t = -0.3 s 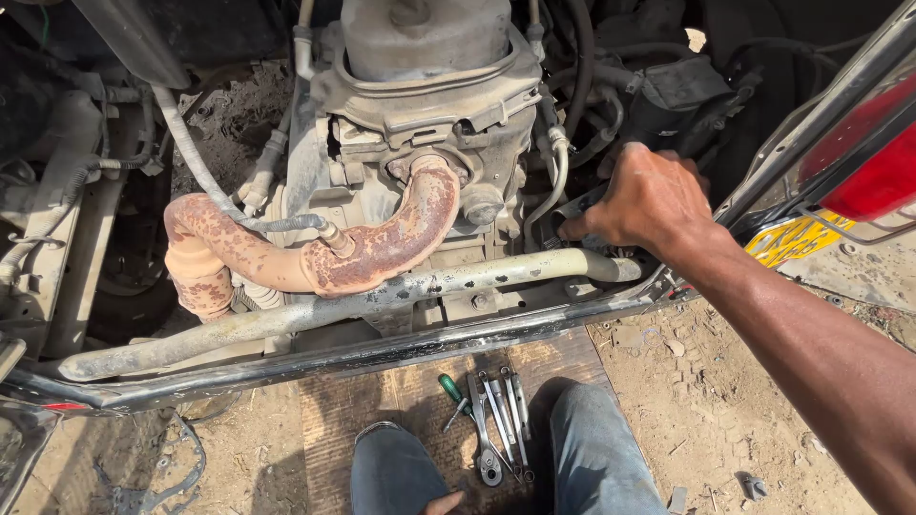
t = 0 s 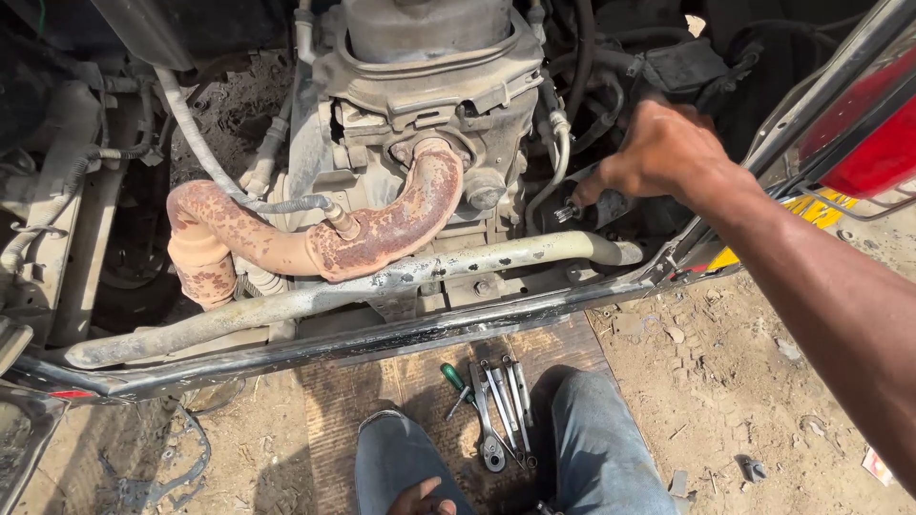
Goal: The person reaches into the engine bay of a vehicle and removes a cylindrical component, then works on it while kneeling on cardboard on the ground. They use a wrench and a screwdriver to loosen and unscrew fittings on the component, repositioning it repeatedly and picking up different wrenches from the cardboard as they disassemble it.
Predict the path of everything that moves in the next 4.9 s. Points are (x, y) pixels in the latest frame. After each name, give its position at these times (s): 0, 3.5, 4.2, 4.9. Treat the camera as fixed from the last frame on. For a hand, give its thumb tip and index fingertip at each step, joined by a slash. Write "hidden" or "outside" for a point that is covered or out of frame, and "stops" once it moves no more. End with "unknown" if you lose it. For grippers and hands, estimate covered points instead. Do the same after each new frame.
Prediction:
silver ratchet wrench: (485, 422) (518, 387) (585, 403) (497, 404)
right hand: (588, 201)/(644, 186) (515, 394)/(523, 394) (577, 395)/(572, 398) (495, 425)/(510, 413)

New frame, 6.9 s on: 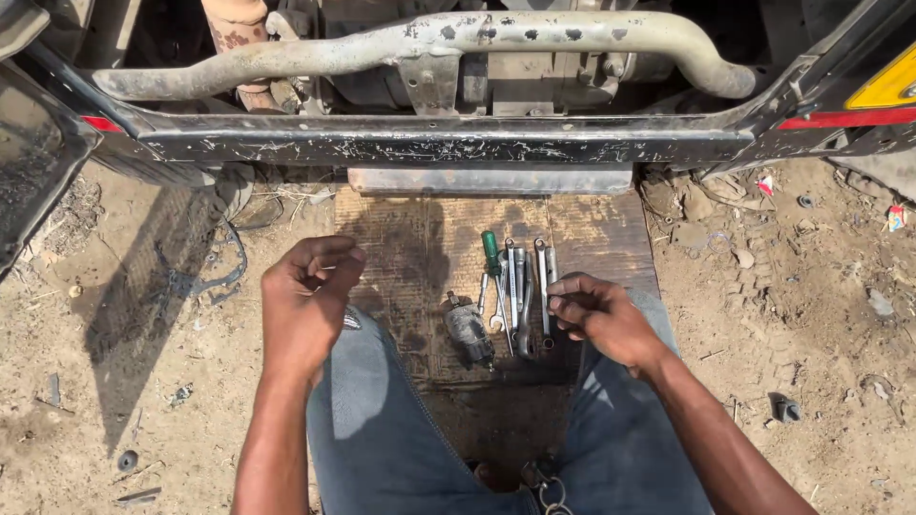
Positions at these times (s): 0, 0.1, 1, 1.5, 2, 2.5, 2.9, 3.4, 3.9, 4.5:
black cylindrical motor body with shaft: (465, 323) (465, 323) (474, 291) (446, 284) (348, 268) (384, 306) (391, 300) (390, 297) (390, 297) (396, 286)
round metal motor end cap with brushes: (478, 349) (478, 349) (494, 327) (476, 323) (477, 337) (488, 339) (497, 335) (484, 337) (488, 325) (471, 323)
long thin bolt: hidden hidden hidden hidden hidden (503, 325) (466, 297) hidden hidden hidden
left hand: (359, 259)/(356, 247) (278, 271)/(278, 261) (496, 292)/(425, 275) (464, 276)/(414, 278) (353, 261)/(310, 270) (398, 300)/(356, 301) (408, 299)/(362, 296) (415, 299)/(368, 293) (414, 301)/(367, 296) (421, 293)/(378, 290)
right hand: (557, 308)/(550, 295) (621, 285)/(610, 267) (468, 346)/(508, 314) (459, 339)/(497, 287) (455, 364)/(473, 310) (465, 366)/(482, 311) (480, 359)/(499, 309) (474, 364)/(482, 311) (475, 352)/(486, 306) (465, 353)/(481, 279)

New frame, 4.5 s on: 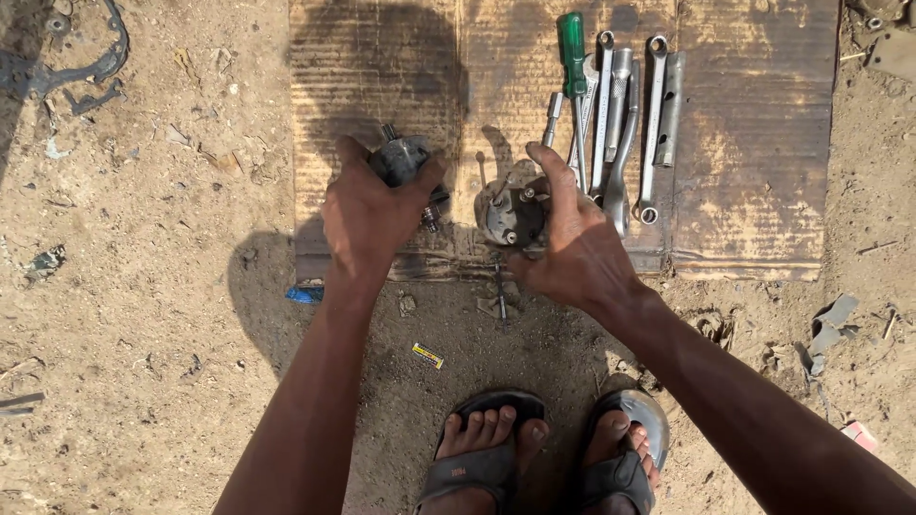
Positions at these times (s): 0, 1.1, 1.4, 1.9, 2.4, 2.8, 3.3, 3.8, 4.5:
black cylindrical motor body with shaft: (409, 172) (506, 141) stops
round metal motor end cap with brushes: (514, 215) (516, 223) (522, 217) (529, 221) (559, 205) (564, 219) (507, 251) (509, 249) (550, 227)
long thin bolt: hidden hidden hidden hidden (510, 192) (498, 222) (450, 228) (444, 226) (436, 223)
left hand: (442, 166)/(363, 153) (412, 150)/(355, 139) (540, 179)/(496, 65) (514, 199)/(520, 153) (522, 220)/(502, 163) (394, 139)/(427, 164) (395, 131)/(448, 176) (398, 114)/(446, 176) (446, 139)/(446, 173)
right hand: (507, 266)/(543, 145) (499, 262)/(547, 188) (496, 260)/(535, 165) (505, 254)/(543, 168) (569, 218)/(572, 197) (601, 201)/(566, 213) (542, 244)/(520, 258) (536, 245)/(523, 260) (542, 247)/(566, 202)

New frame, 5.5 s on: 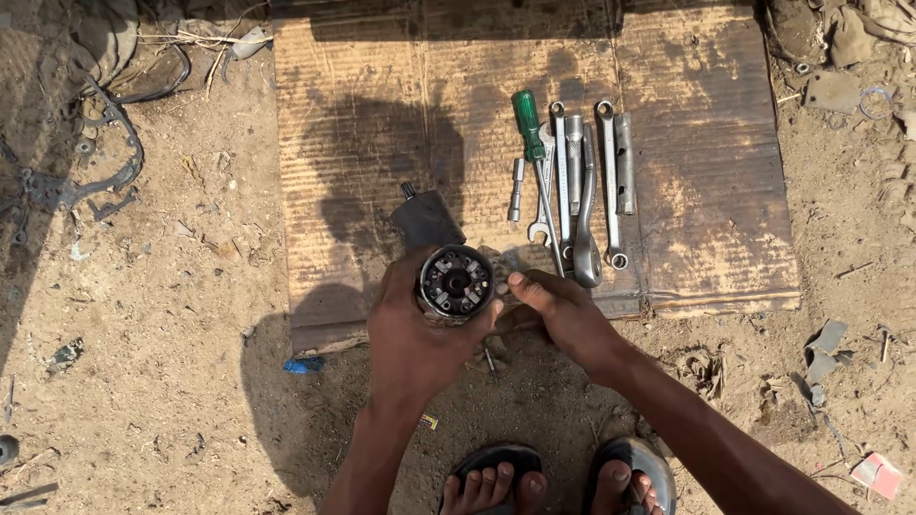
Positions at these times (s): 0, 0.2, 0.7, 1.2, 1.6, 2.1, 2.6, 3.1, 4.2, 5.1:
round metal motor end cap with brushes: (455, 282) (400, 273) (395, 294) (453, 306) (449, 299) (447, 290) (438, 276) (437, 284) (411, 273) (415, 310)
silver ratchet wrench: (587, 209) (587, 209) (587, 209) (587, 209) (587, 209) (600, 198) (620, 195) (619, 233) stops
silver offset ring spanner: (563, 177) (563, 177) (563, 177) (563, 177) (563, 177) (563, 177) (569, 168) (568, 180) (505, 339) (527, 379)
long thin bolt: (488, 355) (477, 334) (483, 291) (488, 254) stops
left hand: (500, 317)/(459, 256) (441, 287)/(381, 241) (435, 307)/(373, 265) (494, 332)/(433, 271) (417, 286)/(463, 290) (448, 303)/(435, 263) (440, 280)/(442, 271) (443, 295)/(436, 247) (376, 240)/(389, 245) (459, 297)/(410, 269)
right hand: (517, 275)/(505, 282) (476, 356)/(488, 340) (485, 346)/(501, 337) (504, 299)/(502, 297) (503, 308)/(498, 318) (574, 264)/(581, 238) (585, 263)/(598, 274) (563, 248)/(591, 257) (528, 346)/(520, 391) (526, 350)/(524, 398)

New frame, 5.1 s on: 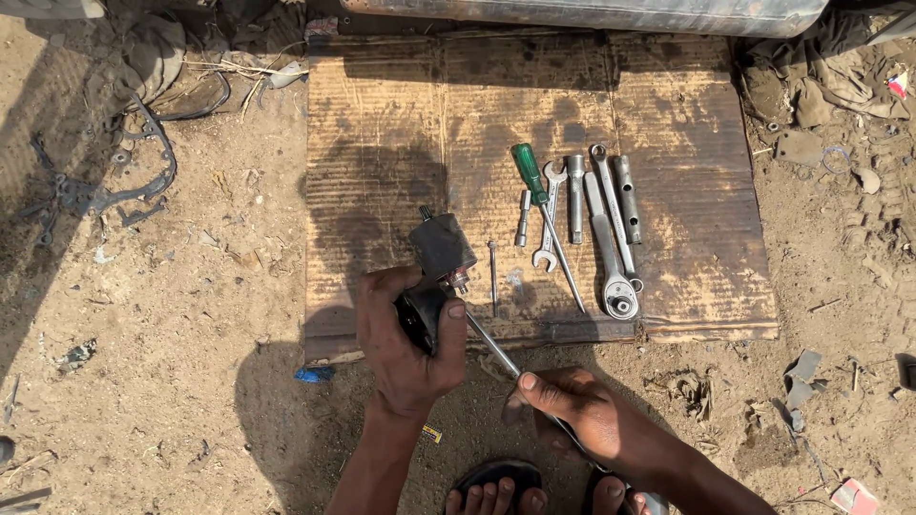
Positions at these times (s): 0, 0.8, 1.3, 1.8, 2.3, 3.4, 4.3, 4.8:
round metal motor end cap with brushes: (425, 315) (417, 306) (438, 332) (415, 286) (430, 298) (444, 323) (460, 340) (467, 337)
silver offset ring spanner: (524, 381) (516, 367) (542, 345) (535, 350) (531, 359) (569, 403) (587, 402) (606, 386)
left hand: (464, 303)/(421, 278) (418, 282)/(419, 274) (436, 265)/(475, 317) (454, 263)/(426, 280) (392, 255)/(423, 272) (473, 323)/(437, 267) (505, 360)/(462, 284) (521, 366)/(482, 290)
right hand: (521, 370)/(519, 422) (514, 374)/(518, 403) (577, 355)/(556, 341) (566, 394)/(549, 338) (541, 339)/(538, 392) (572, 377)/(561, 395) (587, 375)/(575, 387) (592, 352)/(586, 372)

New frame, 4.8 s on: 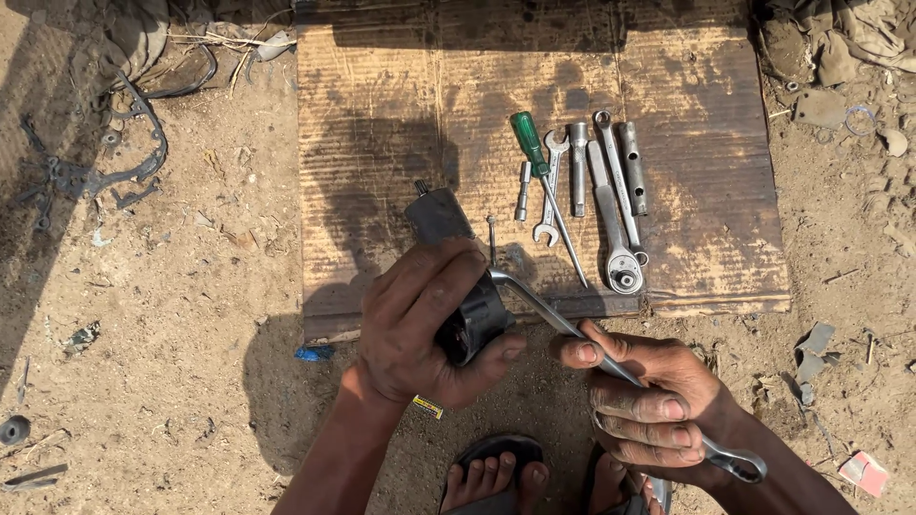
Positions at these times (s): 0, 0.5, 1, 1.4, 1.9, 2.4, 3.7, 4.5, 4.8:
round metal motor end cap with brushes: (474, 318) (453, 317) (428, 262) (452, 277) (452, 284) (470, 283) (463, 293) stops
silver offset ring spanner: (623, 373) (564, 335) (558, 308) (574, 301) (601, 250) (573, 255) (558, 267) (590, 266) (557, 278)
left hand: (531, 349)/(490, 268) (451, 244)/(479, 276) (366, 207)/(428, 220) (506, 264)/(468, 280) (428, 230)/(444, 237) (485, 245)/(478, 253) (463, 245)/(463, 261) (465, 253)/(467, 248) (460, 249)/(463, 250)
right hand: (606, 331)/(599, 352) (572, 338)/(558, 335) (541, 324)/(537, 325) (614, 305)/(580, 279) (569, 275)/(561, 280) (544, 308)/(528, 282) (526, 297)/(520, 290) (538, 328)/(524, 291) (528, 324)/(520, 312)

